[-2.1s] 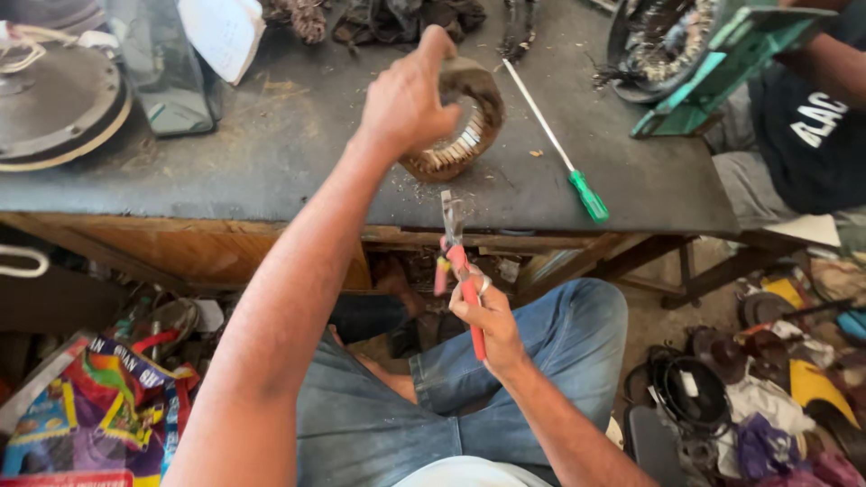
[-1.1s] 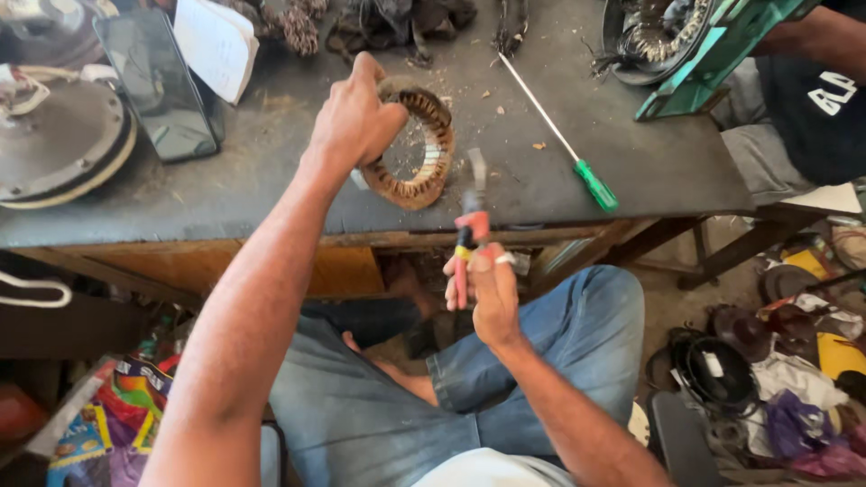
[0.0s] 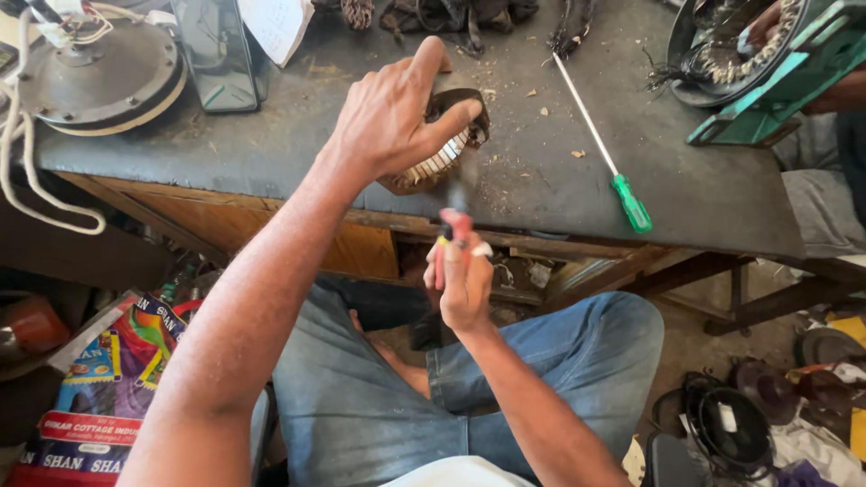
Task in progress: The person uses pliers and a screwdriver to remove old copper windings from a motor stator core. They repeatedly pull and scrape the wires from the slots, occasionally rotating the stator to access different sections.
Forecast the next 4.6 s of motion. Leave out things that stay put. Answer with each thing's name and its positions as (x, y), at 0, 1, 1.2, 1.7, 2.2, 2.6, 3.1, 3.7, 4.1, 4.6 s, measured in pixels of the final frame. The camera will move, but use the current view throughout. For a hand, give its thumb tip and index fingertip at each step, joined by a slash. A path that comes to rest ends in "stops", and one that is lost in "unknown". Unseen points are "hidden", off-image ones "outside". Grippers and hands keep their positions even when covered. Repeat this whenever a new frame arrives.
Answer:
red-handled pliers: (456, 227) (441, 214) (440, 215) (440, 213) (442, 228) (422, 238) (439, 223) (474, 278) (468, 252) (452, 173)
left hand: (471, 107)/(434, 67) (466, 99)/(430, 71) (470, 97)/(432, 69) (482, 98)/(440, 72) (468, 92)/(433, 73) (450, 85)/(421, 69) (444, 89)/(418, 74) (444, 87)/(419, 72) (453, 85)/(425, 68) (471, 95)/(434, 71)
right hand: (445, 238)/(435, 215) (443, 232)/(452, 231) (439, 230)/(447, 229) (435, 230)/(431, 225) (437, 241)/(427, 229) (443, 249)/(417, 263) (434, 232)/(420, 218) (473, 292)/(465, 272) (464, 274)/(460, 269) (440, 160)/(458, 180)

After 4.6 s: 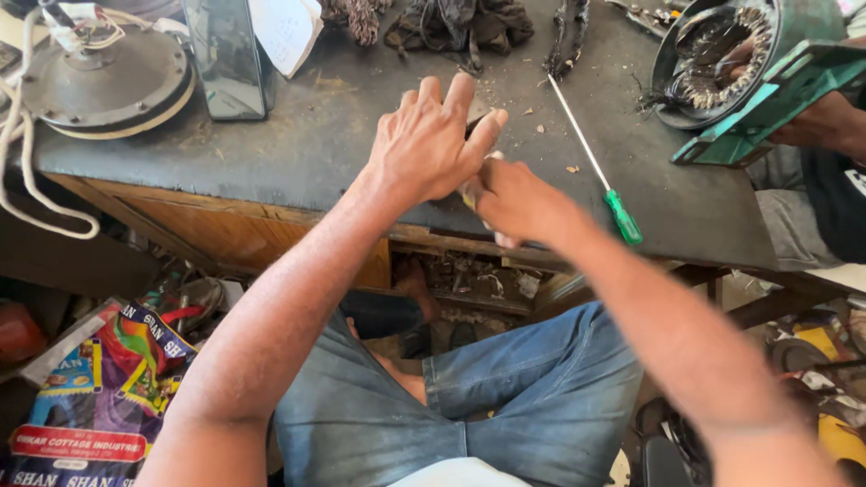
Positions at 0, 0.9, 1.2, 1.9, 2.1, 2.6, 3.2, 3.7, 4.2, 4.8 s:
ring-shaped motor stator core: (449, 149) (441, 150) (439, 147) (426, 150) (421, 146) (424, 146) (422, 155) (437, 139) (417, 136) (422, 137)
red-handled pliers: (474, 189) (468, 163) (513, 172) (480, 213) (465, 217) (455, 218) (475, 241) (463, 253) (430, 221) (478, 221)
left hand: (499, 118)/(462, 93) (481, 103)/(444, 91) (472, 110)/(447, 78) (453, 103)/(439, 87) (449, 101)/(437, 87) (462, 106)/(450, 91) (455, 90)/(423, 47) (458, 66)/(419, 92) (407, 64)/(389, 93) (398, 73)/(387, 93)
right hand: (463, 177)/(479, 197) (463, 184)/(483, 179) (536, 202)/(548, 203) (498, 247)/(495, 241) (468, 243)/(469, 248) (461, 248)/(470, 243) (477, 257)/(469, 266) (469, 279)/(457, 283) (437, 236)/(432, 236) (473, 243)/(469, 251)

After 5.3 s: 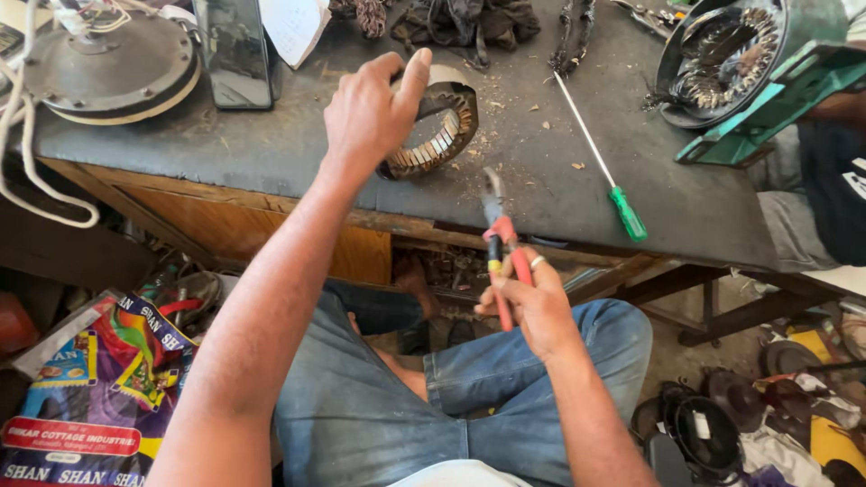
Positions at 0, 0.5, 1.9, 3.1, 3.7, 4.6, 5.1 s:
ring-shaped motor stator core: (428, 124) (436, 124) (477, 140) (458, 155) (471, 156) stops
red-handled pliers: (501, 241) (483, 236) (473, 260) (482, 289) (492, 259) (477, 263) (548, 225)
left hand: (425, 55)/(401, 92) (428, 52)/(409, 86) (500, 66)/(468, 96) (477, 83)/(443, 106) (489, 98)/(450, 121) (491, 105)/(450, 126) (486, 93)/(446, 111)
right hand: (499, 279)/(503, 270) (521, 262)/(495, 238) (450, 292)/(455, 259) (480, 323)/(481, 328) (476, 299)/(495, 286) (469, 298)/(476, 298) (574, 257)/(567, 245)

